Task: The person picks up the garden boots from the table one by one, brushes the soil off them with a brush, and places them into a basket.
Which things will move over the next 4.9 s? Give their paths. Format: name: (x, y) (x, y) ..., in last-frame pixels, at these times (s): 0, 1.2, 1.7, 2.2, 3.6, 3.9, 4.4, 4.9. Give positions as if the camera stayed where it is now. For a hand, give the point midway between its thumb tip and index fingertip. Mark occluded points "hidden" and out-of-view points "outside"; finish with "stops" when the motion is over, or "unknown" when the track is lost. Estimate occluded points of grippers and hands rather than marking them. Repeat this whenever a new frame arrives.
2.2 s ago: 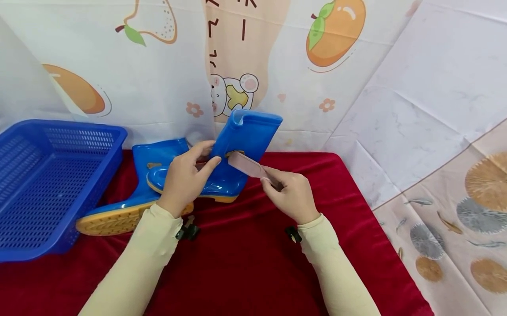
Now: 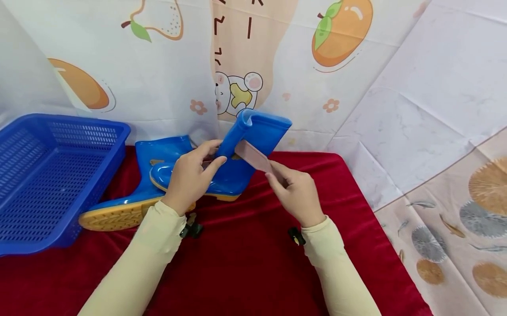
pink cleaning brush: (257, 159) (259, 166) (254, 165) (268, 175) (249, 167) (249, 166) (249, 168) (252, 172)
right hand: (267, 170) (267, 175) (263, 176) (276, 184) (268, 189) (260, 188) stops

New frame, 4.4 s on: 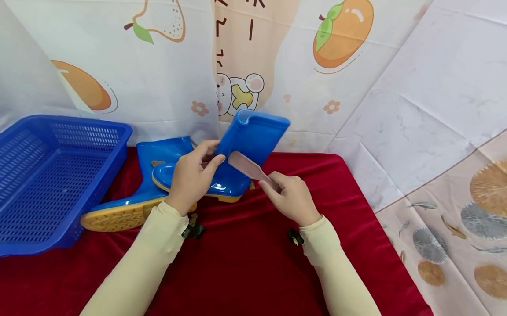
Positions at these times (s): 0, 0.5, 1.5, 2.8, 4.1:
blue rubber boot with yellow sole: (235, 160) (234, 160) (232, 158) (240, 162) (136, 112)
pink cleaning brush: (250, 169) (254, 173) (262, 164) (285, 152) (281, 151)
left hand: (218, 149) (218, 151) (215, 147) (221, 152) (107, 88)
right hand: (262, 189) (264, 191) (277, 186) (291, 178) (284, 169)

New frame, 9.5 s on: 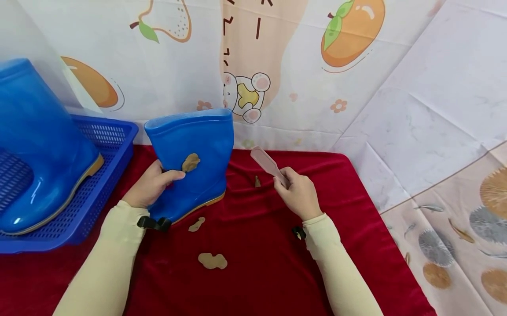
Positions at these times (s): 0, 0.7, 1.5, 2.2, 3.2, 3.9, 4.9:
blue rubber boot with yellow sole: (191, 169) (192, 169) (213, 174) (215, 174) (220, 172) (221, 170) (218, 164)
pink cleaning brush: (268, 164) (266, 166) (285, 154) (258, 146) (239, 153) (239, 152) (239, 156)
left hand: (180, 158) (181, 156) (203, 161) (197, 163) (199, 166) (198, 160) (195, 156)
right hand: (276, 180) (275, 181) (286, 170) (265, 159) (248, 165) (250, 164) (250, 169)

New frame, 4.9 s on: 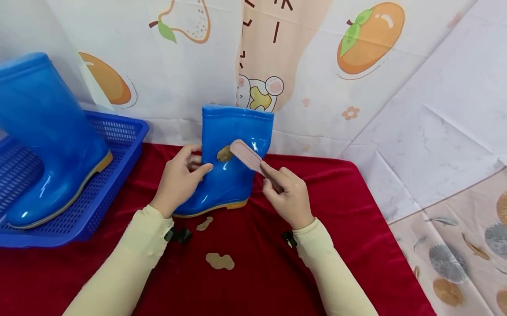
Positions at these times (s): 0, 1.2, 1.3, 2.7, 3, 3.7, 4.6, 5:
pink cleaning brush: (251, 160) (244, 163) (246, 165) (242, 161) (239, 159) (238, 163) (235, 164) (243, 164)
right hand: (262, 173) (256, 177) (257, 178) (257, 177) (252, 176) (253, 177) (249, 179) (253, 178)

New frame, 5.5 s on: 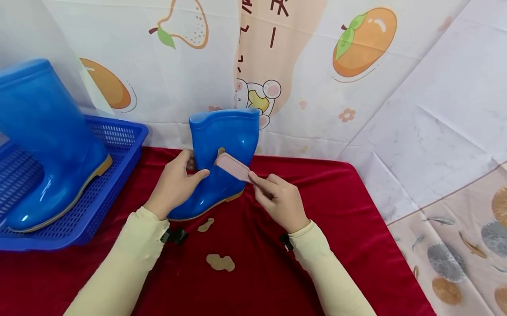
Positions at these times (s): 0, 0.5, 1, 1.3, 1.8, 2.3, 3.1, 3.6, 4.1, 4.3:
pink cleaning brush: (237, 169) (233, 168) (244, 166) (235, 169) (233, 173) (242, 169) (246, 170) (253, 163) (239, 170) (241, 176)
right hand: (251, 182) (247, 183) (255, 178) (249, 182) (247, 184) (256, 180) (258, 180) (263, 174) (254, 181) (254, 185)

